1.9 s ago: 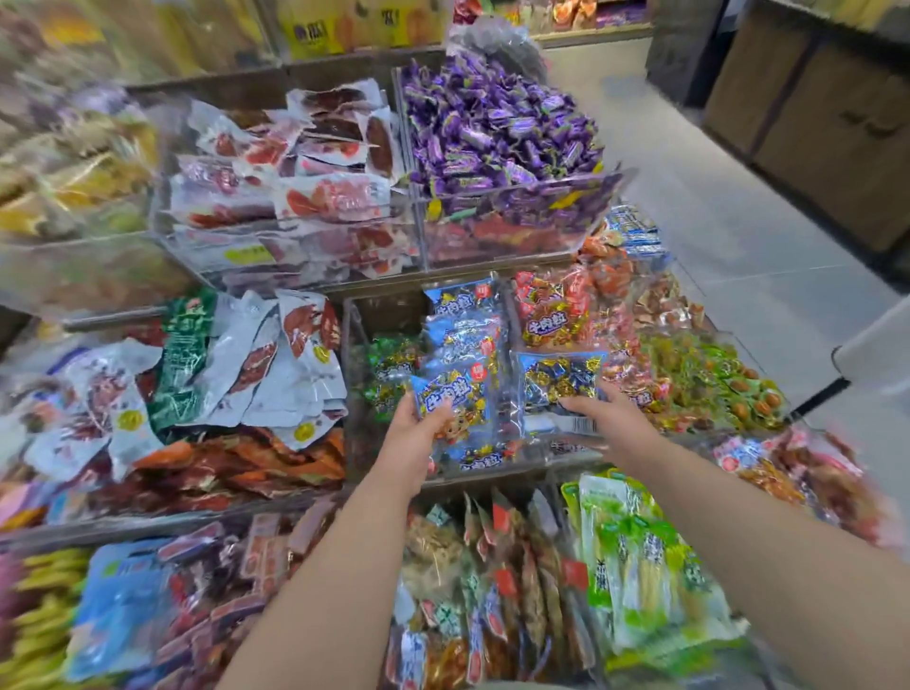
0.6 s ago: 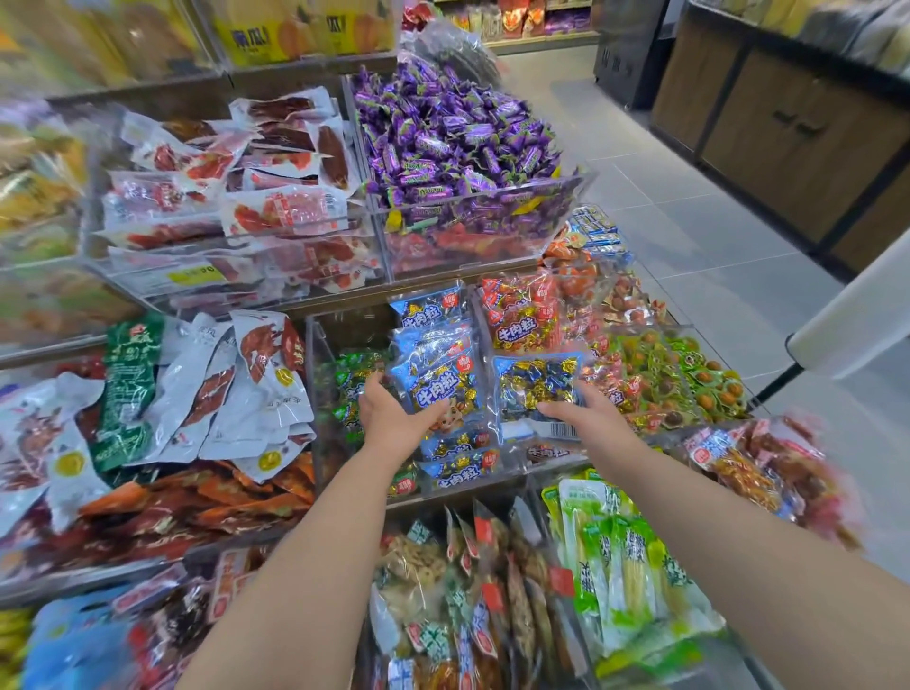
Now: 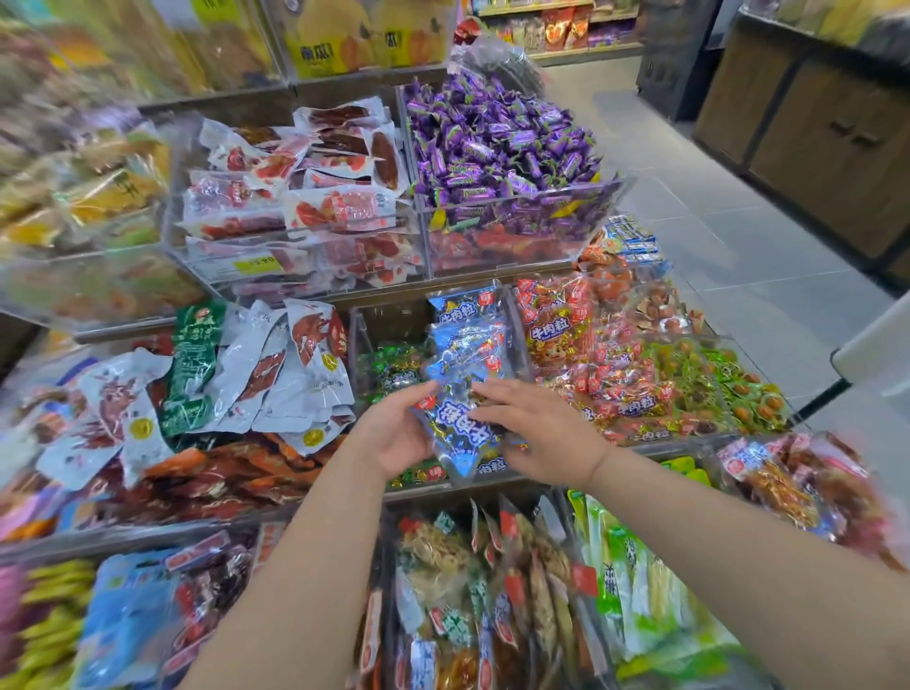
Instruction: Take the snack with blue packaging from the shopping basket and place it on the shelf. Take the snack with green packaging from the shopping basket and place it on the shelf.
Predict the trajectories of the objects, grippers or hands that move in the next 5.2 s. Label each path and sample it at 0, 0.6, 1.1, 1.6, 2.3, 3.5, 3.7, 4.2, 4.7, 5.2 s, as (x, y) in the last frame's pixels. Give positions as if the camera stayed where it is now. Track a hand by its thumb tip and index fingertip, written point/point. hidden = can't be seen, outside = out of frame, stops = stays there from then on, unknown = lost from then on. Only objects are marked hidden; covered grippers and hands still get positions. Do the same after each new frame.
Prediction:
blue snack packet: (459, 424) (487, 366) (472, 406) (487, 394) (487, 406) (488, 413) (493, 422) stops
left hand: (439, 385)/(462, 384) (465, 398)/(456, 371) (451, 414)/(445, 401) (489, 415)/(441, 371) (492, 419)/(434, 378) (468, 396)/(414, 375) (453, 412)/(454, 414) (886, 675)/(886, 689) outside outside
right hand: (507, 444)/(472, 412) (506, 387)/(526, 381) (515, 428)/(523, 412) (529, 420)/(534, 403) (531, 422)/(532, 398) (540, 435)/(532, 414) (576, 472)/(565, 449) outside outside outside

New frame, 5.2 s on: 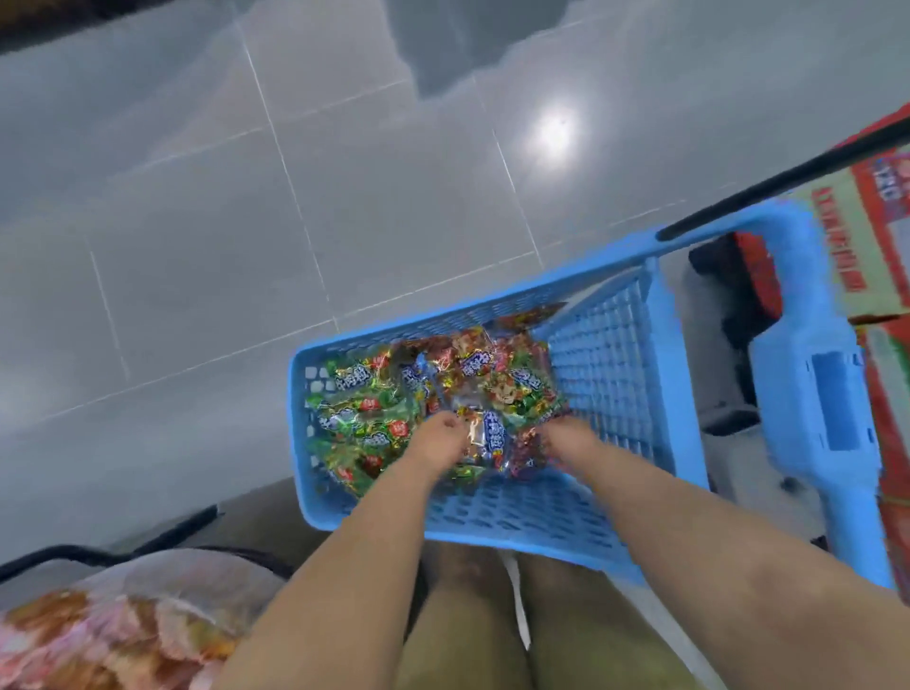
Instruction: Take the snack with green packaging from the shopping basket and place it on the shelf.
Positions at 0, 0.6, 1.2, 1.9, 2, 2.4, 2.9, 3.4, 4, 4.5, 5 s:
green snack packet: (519, 388) (514, 384) (402, 450) (329, 465) (327, 466) (289, 657) outside outside hidden outside hidden
green snack packet: (363, 423) (363, 423) (363, 423) (432, 402) (440, 398) (409, 499) outside outside outside outside outside
left hand: (462, 420)/(469, 433) (470, 401)/(470, 410) (412, 429)/(375, 416) (315, 443)/(313, 439) (312, 448)/(315, 442) (275, 666)/(251, 647) outside outside unknown
right hand: (537, 432)/(541, 433) (523, 393)/(526, 405) (453, 412)/(449, 414) (434, 387)/(446, 375) (452, 380)/(457, 374) (406, 484)/(393, 490) outside outside unknown

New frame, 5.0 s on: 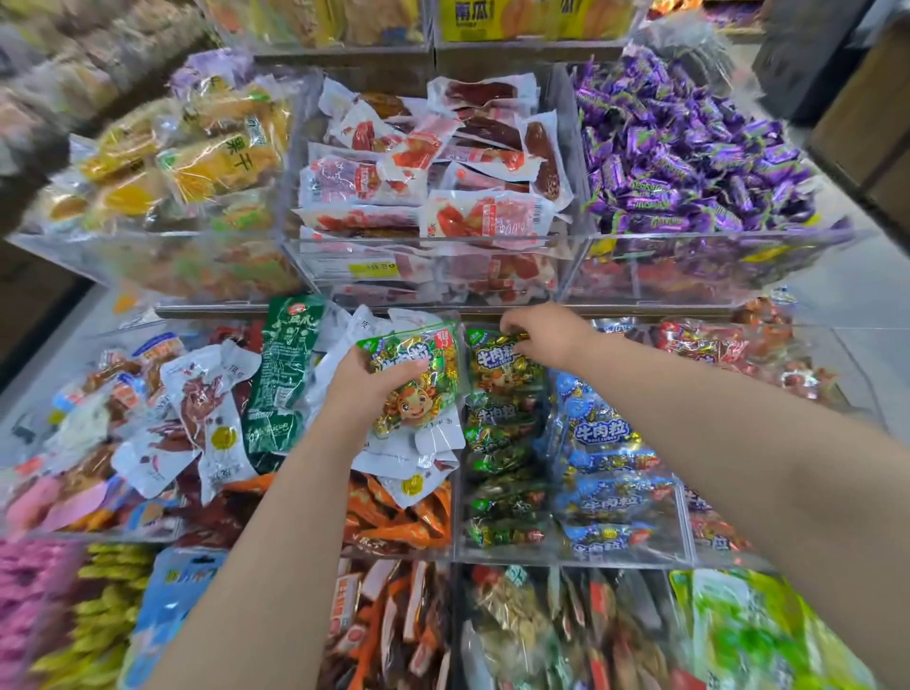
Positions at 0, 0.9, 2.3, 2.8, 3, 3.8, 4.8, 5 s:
green snack packet: (412, 377) (416, 375) (415, 371) (425, 365) (453, 370) (499, 382) (503, 364) (504, 365)
green snack packet: (500, 360) (502, 357) (497, 348) (503, 351) (524, 356) hidden hidden hidden
left hand: (435, 356)/(383, 342) (440, 355)/(400, 341) (431, 357)/(401, 341) (449, 342)/(398, 328) (479, 339)/(423, 328) (514, 395)/(474, 358) (462, 395)/(445, 367) (462, 391)/(449, 366)
right hand: (517, 345)/(504, 328) (512, 356)/(512, 328) (514, 336)/(499, 311) (515, 338)/(511, 300) (519, 320)/(507, 301) (512, 376)/(508, 307) (522, 343)/(508, 327) (527, 352)/(515, 339)

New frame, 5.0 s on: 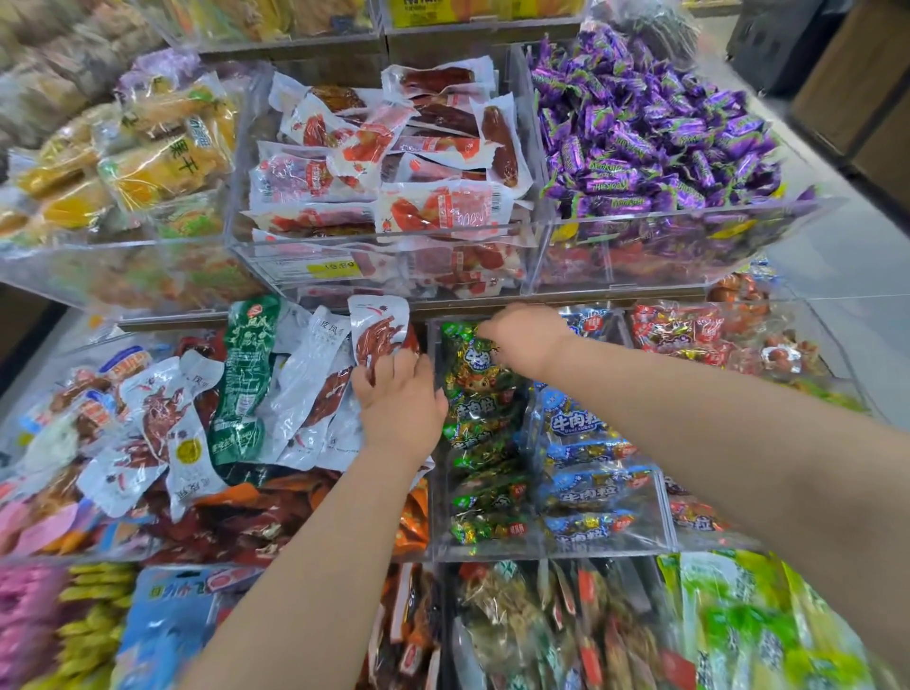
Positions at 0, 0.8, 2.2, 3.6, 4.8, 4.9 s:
green snack packet: (475, 359) (476, 364) (539, 434) hidden hidden hidden
left hand: (436, 387)/(422, 362) (434, 389)/(416, 370) (721, 573)/(719, 576) outside outside outside
right hand: (500, 343)/(488, 330) (485, 346)/(484, 341) (852, 555)/(839, 548) outside outside outside

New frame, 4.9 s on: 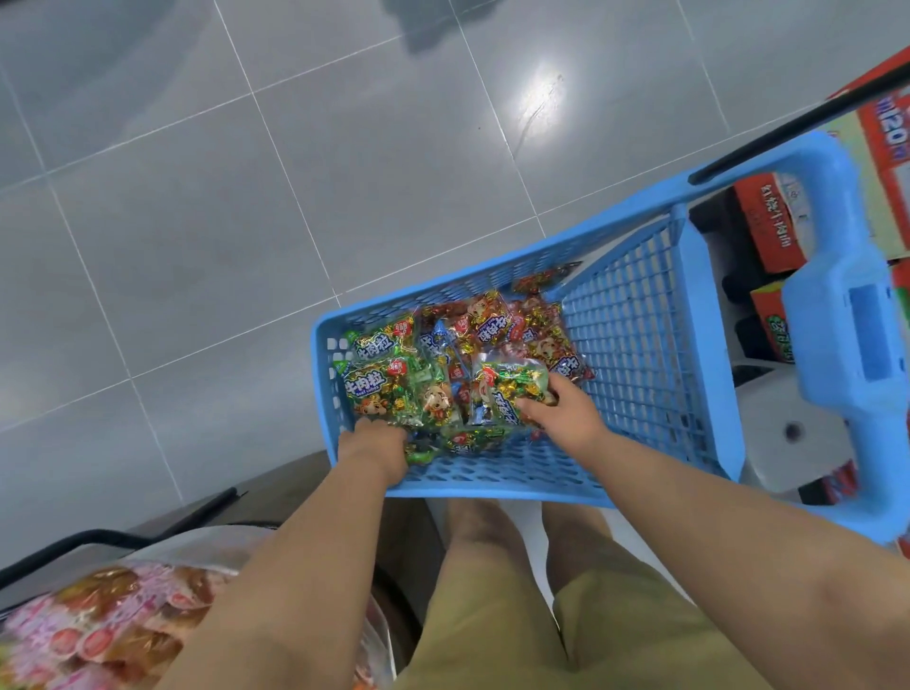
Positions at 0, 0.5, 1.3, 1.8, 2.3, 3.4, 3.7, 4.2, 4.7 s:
green snack packet: (509, 390) (521, 387) outside outside outside outside outside outside outside
green snack packet: (428, 404) (408, 424) outside outside outside outside outside outside outside
left hand: (402, 459)/(399, 436) (404, 452)/(385, 426) outside outside outside outside outside outside outside
right hand: (516, 397)/(531, 378) (522, 384)/(549, 354) outside outside outside outside outside outside outside

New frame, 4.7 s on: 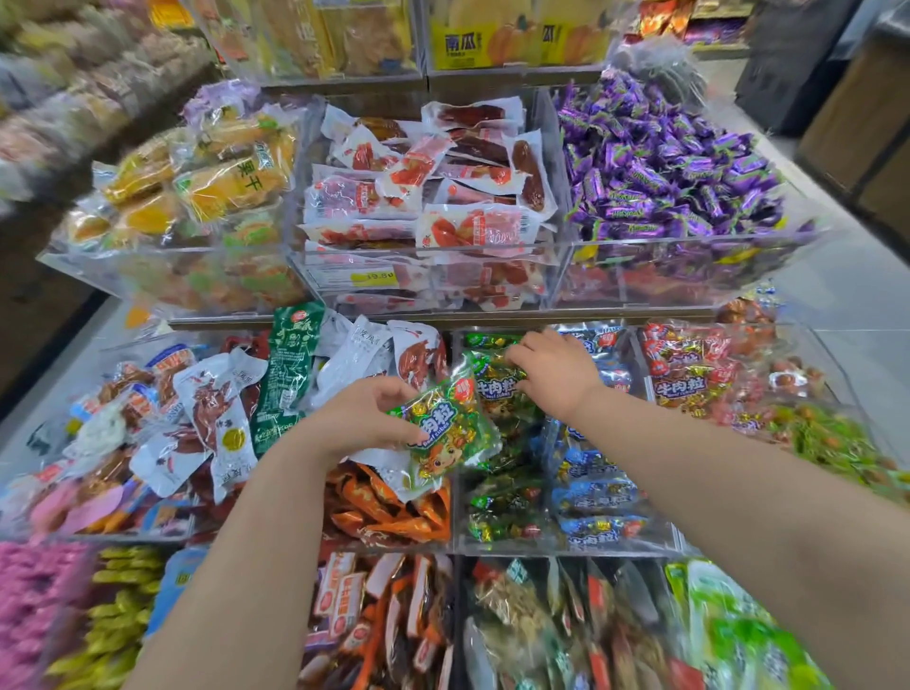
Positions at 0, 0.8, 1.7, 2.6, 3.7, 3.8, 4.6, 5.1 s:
green snack packet: (446, 428) (499, 396) (501, 384) (499, 414) (495, 410) (496, 406) (497, 409) (503, 408)
left hand: (427, 436)/(424, 404) (470, 401)/(465, 380) (489, 387)/(471, 361) (473, 440)/(433, 402) (465, 436)/(435, 413) (463, 436)/(437, 415) stops
right hand: (516, 381)/(507, 355) (519, 399)/(518, 376) (517, 376)/(523, 363) (505, 406)/(504, 370) (511, 408)/(499, 377) (506, 405)/(499, 376) (505, 408)/(510, 375) (524, 392)/(519, 362)

